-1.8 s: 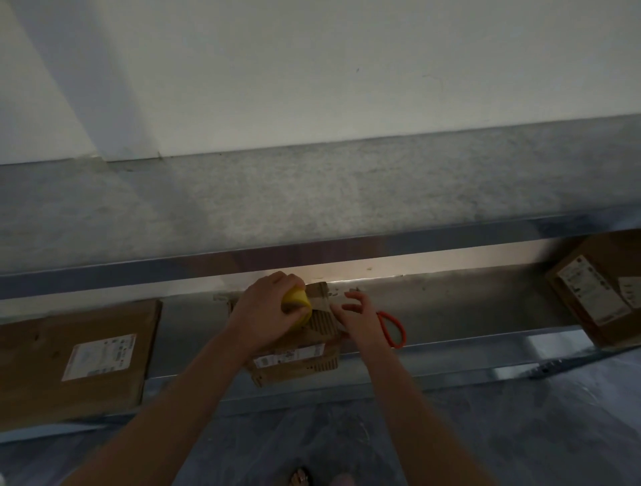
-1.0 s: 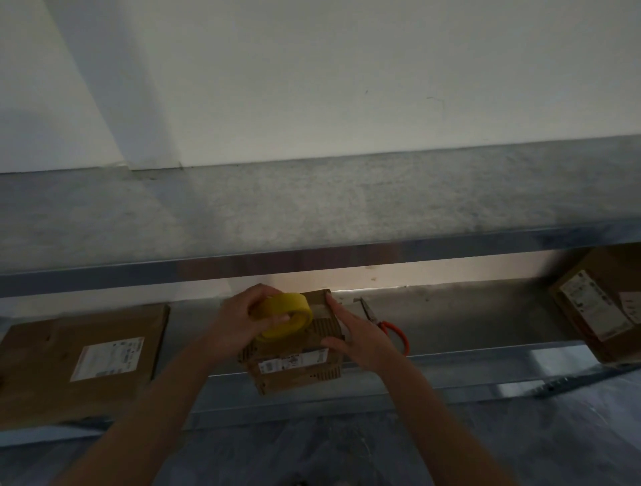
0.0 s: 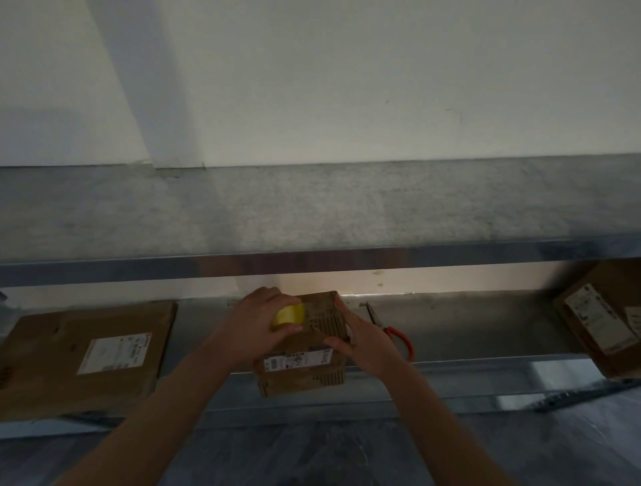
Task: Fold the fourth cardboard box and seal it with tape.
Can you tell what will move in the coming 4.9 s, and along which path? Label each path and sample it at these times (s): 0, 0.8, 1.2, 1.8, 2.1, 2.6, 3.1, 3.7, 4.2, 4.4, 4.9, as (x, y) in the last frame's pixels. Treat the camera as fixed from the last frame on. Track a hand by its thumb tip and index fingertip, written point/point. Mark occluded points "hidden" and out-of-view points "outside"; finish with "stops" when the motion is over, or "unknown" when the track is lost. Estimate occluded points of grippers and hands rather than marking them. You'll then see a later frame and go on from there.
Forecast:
yellow tape roll: (286, 316) (284, 308) (288, 310) (290, 309) (289, 310) (290, 312) (290, 313) (285, 316) (257, 311) (250, 313) (222, 324)
left hand: (301, 325)/(300, 299) (296, 312)/(298, 295) (300, 314)/(302, 295) (301, 312)/(303, 294) (301, 314)/(304, 296) (301, 318)/(304, 299) (302, 320)/(304, 299) (291, 339)/(294, 302) (267, 318)/(266, 291) (259, 323)/(262, 290) (238, 324)/(231, 305)
right hand: (323, 336)/(335, 290) (349, 306)/(346, 309) (358, 304)/(358, 308) (359, 298)/(359, 302) (359, 298)/(360, 305) (345, 314)/(343, 317) (340, 320)/(346, 317) (322, 331)/(338, 296) (321, 332)/(334, 297) stops

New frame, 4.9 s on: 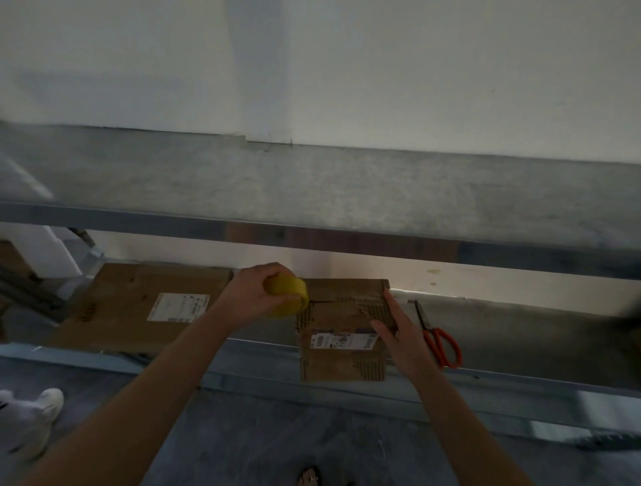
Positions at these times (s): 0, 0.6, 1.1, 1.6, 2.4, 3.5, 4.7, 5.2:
yellow tape roll: (284, 296) (267, 312) (258, 327) (258, 312) (261, 322) (239, 310) (233, 302) (243, 302)
red-handled scissors: (436, 338) (436, 338) (436, 338) (436, 338) (427, 335) (263, 372) (271, 347) (300, 364)
left hand: (299, 298)/(294, 279) (279, 316)/(280, 298) (257, 320)/(263, 305) (267, 328)/(273, 306) (272, 324)/(270, 302) (251, 310)/(266, 291) (245, 302)/(260, 293) (254, 302)/(268, 288)
right hand: (373, 322)/(384, 291) (374, 323)/(385, 290) (373, 322)/(385, 290) (370, 316)/(384, 285) (432, 345)/(441, 337) (249, 370)/(269, 371) (267, 338)/(273, 354) (294, 367)/(311, 356)

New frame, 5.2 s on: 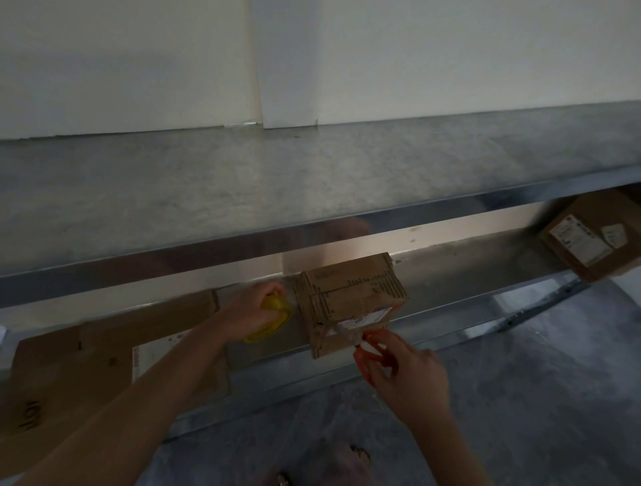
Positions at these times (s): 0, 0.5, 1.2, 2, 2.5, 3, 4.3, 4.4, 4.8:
yellow tape roll: (265, 317) (267, 332) (269, 337) (254, 333) (231, 334) (249, 339) (241, 345) (233, 347) (235, 329)
red-handled scissors: (365, 351) (420, 281) (417, 286) (423, 286) stops
left hand: (279, 312)/(286, 292) (279, 322)/(288, 305) (282, 322)/(287, 303) (270, 321)/(279, 304) (249, 323)/(255, 305) (263, 331)/(268, 311) (262, 361)/(261, 325) (253, 358)/(250, 327) (249, 347)/(255, 328)
right hand: (360, 356)/(372, 338) (423, 281)/(425, 286) (431, 300)/(429, 280) (305, 303)/(308, 284) (304, 304)/(309, 285) (305, 300)/(308, 285) (286, 362)/(290, 369) (287, 366)/(289, 375) (281, 351)/(283, 349)

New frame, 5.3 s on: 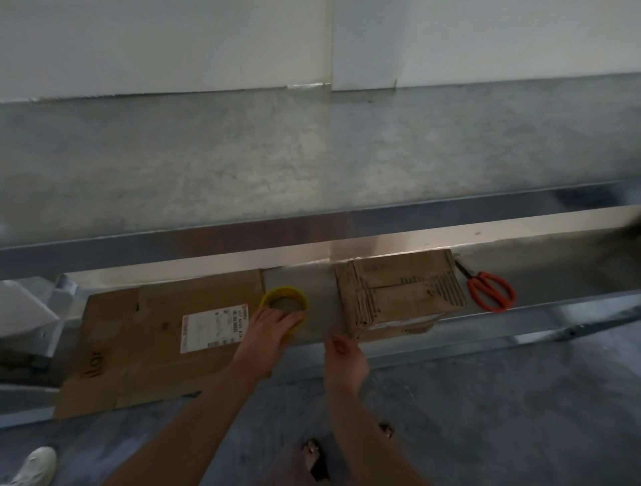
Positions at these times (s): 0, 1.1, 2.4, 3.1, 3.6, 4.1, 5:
small cardboard box: (399, 293) (396, 293) (411, 284) (417, 274) stops
yellow tape roll: (283, 310) (285, 312) (285, 312) (285, 312) (285, 312) (284, 314) (421, 332)
left hand: (292, 336)/(304, 312) (385, 306)/(363, 273) (420, 323)/(400, 286) (448, 325)/(419, 268) (291, 349)/(281, 312) (287, 330)/(290, 319) (445, 335)/(425, 310)
right hand: (329, 333)/(325, 336) (442, 297)/(440, 268) (436, 340)/(450, 279) (455, 309)/(457, 272) (334, 347)/(332, 309) (328, 329)/(331, 329) (511, 297)/(519, 304)

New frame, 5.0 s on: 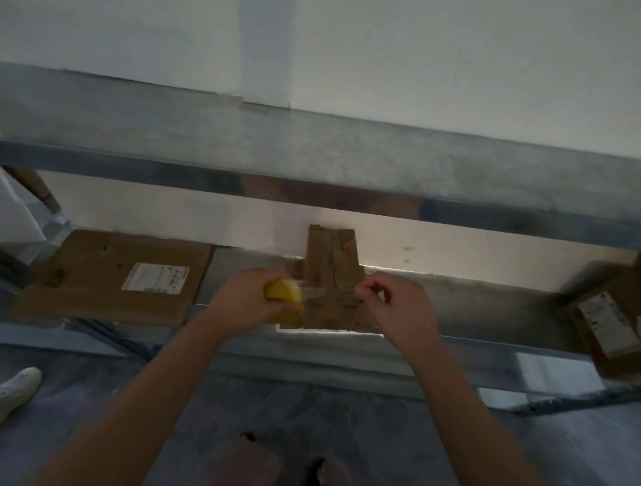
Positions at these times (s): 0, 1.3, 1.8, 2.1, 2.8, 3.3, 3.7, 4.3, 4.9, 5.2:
small cardboard box: (332, 278) (332, 278) (332, 278) (325, 277) (320, 276) stops
yellow tape roll: (282, 300) (268, 306) (272, 309) (271, 306) (258, 300) (258, 287) (255, 287) (259, 296) (244, 292) (235, 291)
red-handled scissors: (396, 302) (396, 302) (396, 302) (396, 302) (396, 302) (396, 302) (396, 302) (393, 305) (340, 365) (267, 363)
left hand: (297, 305)/(291, 284) (288, 301)/(288, 286) (294, 301)/(296, 276) (297, 298)/(297, 269) (269, 297)/(277, 278) (265, 293)/(271, 276) (263, 296)/(269, 279) (270, 300)/(274, 284) (263, 292)/(267, 279) (258, 289)/(263, 277)
right hand: (356, 288)/(360, 294) (369, 297)/(370, 305) (353, 297)/(352, 302) (352, 295)/(358, 293) (334, 298)/(338, 279) (333, 299)/(337, 278) (335, 295)/(338, 277) (398, 312)/(407, 310) (332, 376)/(345, 364) (258, 359)/(270, 370)

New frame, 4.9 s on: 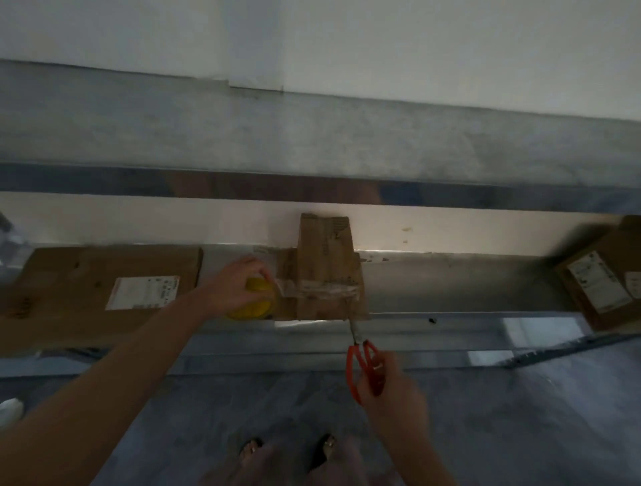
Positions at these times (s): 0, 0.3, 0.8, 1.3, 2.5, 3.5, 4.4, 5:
yellow tape roll: (250, 299) (240, 298) (236, 298) (239, 296) (253, 301) (236, 299) (233, 292) (225, 283)
red-handled scissors: (362, 361) (286, 371) (269, 357) (279, 347) (402, 283) stops
left hand: (272, 296)/(274, 282) (266, 293)/(269, 280) (262, 293)/(267, 279) (264, 295)/(267, 282) (274, 293)/(272, 281) (260, 296)/(262, 283) (243, 304)/(247, 288) (237, 304)/(245, 284)
right hand: (355, 373)/(366, 359) (278, 369)/(291, 376) (264, 345)/(262, 348) (278, 348)/(274, 354) (403, 291)/(408, 285) (279, 287)/(301, 274) (242, 302)/(264, 284) (252, 311)/(254, 314)

